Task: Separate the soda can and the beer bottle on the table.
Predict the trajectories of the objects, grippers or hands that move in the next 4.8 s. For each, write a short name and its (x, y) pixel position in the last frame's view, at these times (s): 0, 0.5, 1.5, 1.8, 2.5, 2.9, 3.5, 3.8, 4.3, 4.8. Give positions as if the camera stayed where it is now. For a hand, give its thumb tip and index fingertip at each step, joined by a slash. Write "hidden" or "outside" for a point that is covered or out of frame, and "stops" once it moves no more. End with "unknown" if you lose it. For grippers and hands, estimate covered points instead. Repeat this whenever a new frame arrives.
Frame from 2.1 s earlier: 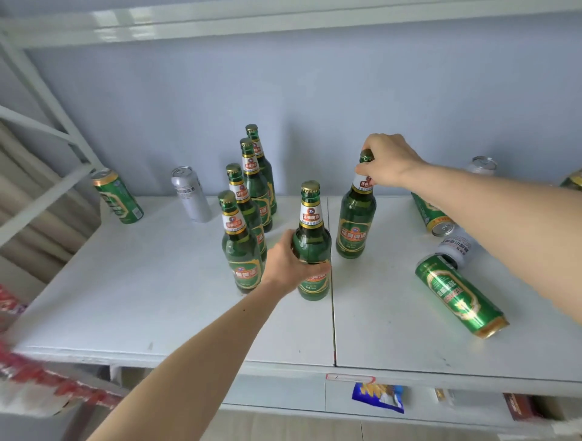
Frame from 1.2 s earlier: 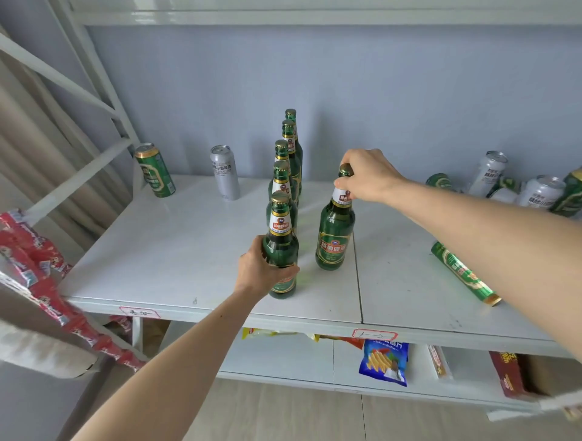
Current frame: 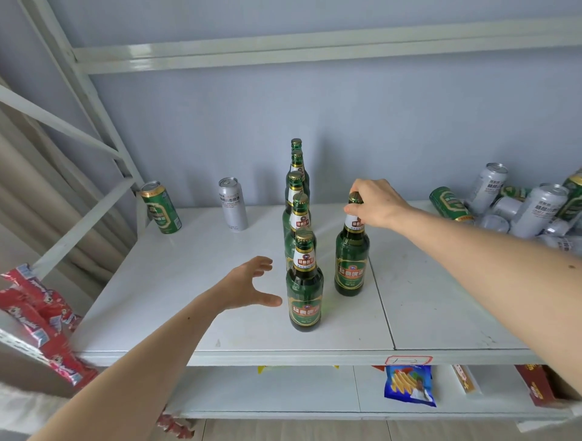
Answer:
green beer bottle: (352, 253) (346, 236) (338, 200) (333, 191) (329, 180) stops
green beer bottle: (298, 173) (298, 173) (298, 173) (298, 173) (298, 178) (298, 177) (297, 177) (297, 176) (306, 184) (315, 199)
left hand: (283, 300)/(272, 263) (272, 245)/(266, 239) (287, 161)/(285, 165) (291, 154)/(287, 154) (301, 159)/(300, 152) (298, 156)/(295, 152) (294, 152)/(295, 149) (283, 155)/(282, 157) (289, 163)/(290, 164) (299, 188)/(301, 174)
right hand: (347, 204)/(354, 199) (343, 195)/(350, 191) (335, 172)/(343, 170) (332, 164)/(338, 163) (328, 155)/(335, 159) (327, 153)/(334, 149) (327, 152)/(333, 150) (290, 152)/(294, 148) (304, 158)/(307, 160) (314, 163)/(318, 169)

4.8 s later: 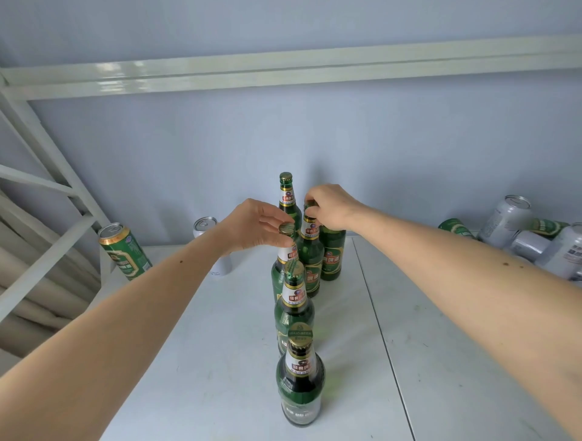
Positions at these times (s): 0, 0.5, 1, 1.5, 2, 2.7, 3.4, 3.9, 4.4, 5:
green beer bottle: (301, 382) (301, 382) (301, 382) (301, 382) (301, 382) (300, 383) (345, 341) (349, 328) (348, 327) (347, 323)
green beer bottle: (310, 255) (328, 269) (340, 285) (339, 285) (339, 287) (337, 275) stops
green beer bottle: (294, 311) (294, 311) (294, 311) (294, 311) (294, 311) (294, 311) (294, 324) stops
left hand: (290, 244)/(292, 224) (288, 243)/(290, 224) (287, 240)/(292, 223) (287, 238)/(292, 220) (288, 240)/(290, 219) (295, 264)/(291, 243) (296, 280)/(303, 258) (291, 286)/(302, 262) (296, 290)/(307, 269) (285, 190)/(286, 189)
right hand: (308, 208)/(313, 214) (330, 221)/(331, 223) (345, 236)/(341, 234) (338, 242)/(342, 238) (334, 245)/(336, 218) (298, 365)/(286, 336) (346, 308)/(335, 295) (353, 291)/(340, 281) (351, 288)/(338, 278) (326, 244)/(341, 252)

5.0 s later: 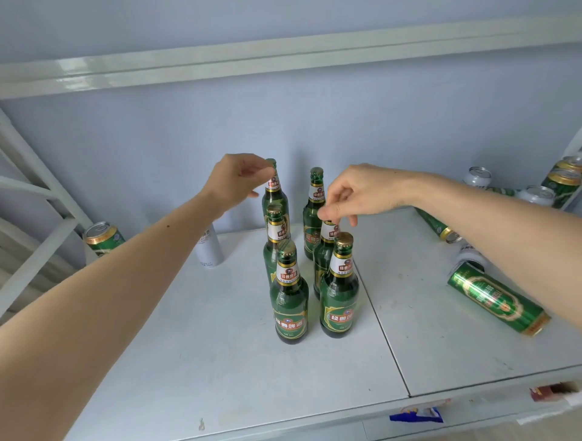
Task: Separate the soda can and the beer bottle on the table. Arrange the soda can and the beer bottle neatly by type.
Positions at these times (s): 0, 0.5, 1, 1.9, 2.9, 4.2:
green beer bottle: (275, 200) (274, 202) (276, 204) (280, 213) stops
green can with gold rim: (498, 298) (498, 298) (498, 298) (498, 298) (498, 298) (459, 265)
left hand: (271, 171)/(273, 170) (271, 168)/(273, 152) (271, 173)/(274, 168) (291, 164)/(287, 155) (495, 283)/(498, 258) (472, 283)/(461, 247)
right hand: (314, 214)/(328, 221) (305, 168)/(309, 167) (312, 161)/(315, 159) (352, 174)/(356, 172) (537, 245)/(532, 239) (494, 246)/(477, 231)

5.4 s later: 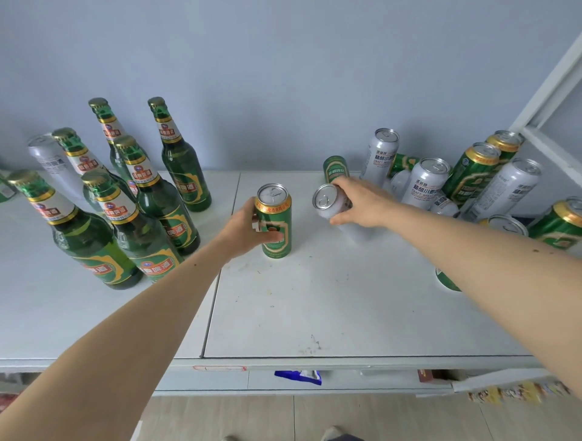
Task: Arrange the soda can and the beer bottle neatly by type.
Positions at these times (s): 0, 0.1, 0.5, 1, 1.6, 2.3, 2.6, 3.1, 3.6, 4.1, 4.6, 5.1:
green can with gold rim: (275, 221) (275, 221) (274, 221) (275, 221) (266, 227) (108, 332) outside outside outside outside outside (5, 164)
silver can: (338, 211) (343, 210) (360, 218) (362, 218) (345, 197) (174, 259) outside outside outside (34, 187) (72, 175) (80, 170)
left hand: (282, 237)/(270, 208) (282, 237)/(269, 209) (282, 236)/(269, 208) (282, 240)/(271, 209) (275, 255)/(266, 213) (134, 362)/(113, 303) outside outside outside outside (16, 185)/(7, 158) (28, 185)/(19, 157)
right hand: (328, 221)/(331, 188) (330, 215)/(338, 186) (355, 217)/(366, 191) (347, 212)/(371, 193) (322, 183)/(349, 166) (114, 263)/(153, 218) outside outside outside (5, 184)/(28, 165) (52, 176)/(73, 156) (66, 171)/(85, 149)

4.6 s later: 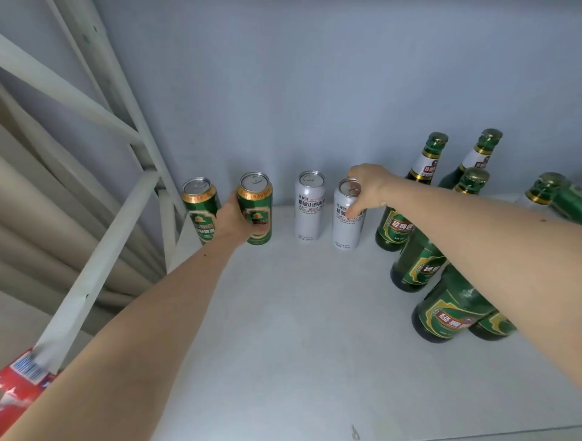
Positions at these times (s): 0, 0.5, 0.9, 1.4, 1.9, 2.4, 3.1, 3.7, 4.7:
left hand: (268, 229)/(247, 199) (271, 227)/(252, 197) (268, 225)/(244, 196) (269, 224)/(243, 206) (270, 252)/(250, 235) (343, 214)/(331, 194) outside outside outside
right hand: (344, 218)/(350, 193) (342, 210)/(346, 186) (345, 205)/(345, 182) (354, 212)/(349, 177) (366, 188)/(358, 170) (492, 145)/(472, 120) outside outside outside

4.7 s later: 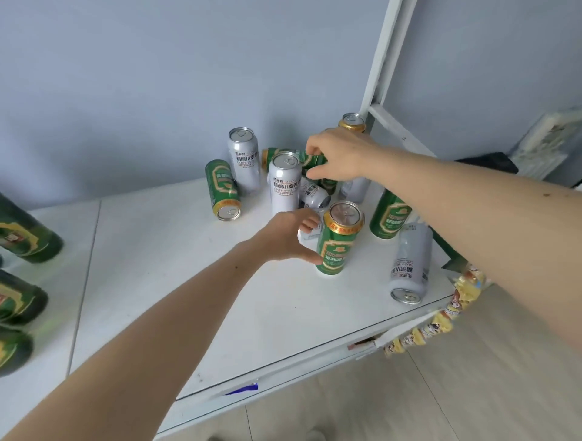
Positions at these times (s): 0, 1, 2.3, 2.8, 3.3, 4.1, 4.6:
green can with gold rim: (338, 238) (253, 235) (169, 258) (38, 361) outside outside outside
silver can: (285, 185) (284, 186) (241, 185) (118, 257) outside outside outside
left hand: (320, 262)/(317, 224) (260, 252)/(248, 213) (184, 271)/(154, 236) (60, 378)/(30, 329) outside outside outside
right hand: (308, 174)/(308, 154) (283, 183)/(284, 143) (233, 180)/(227, 153) (83, 257)/(69, 216) outside outside outside

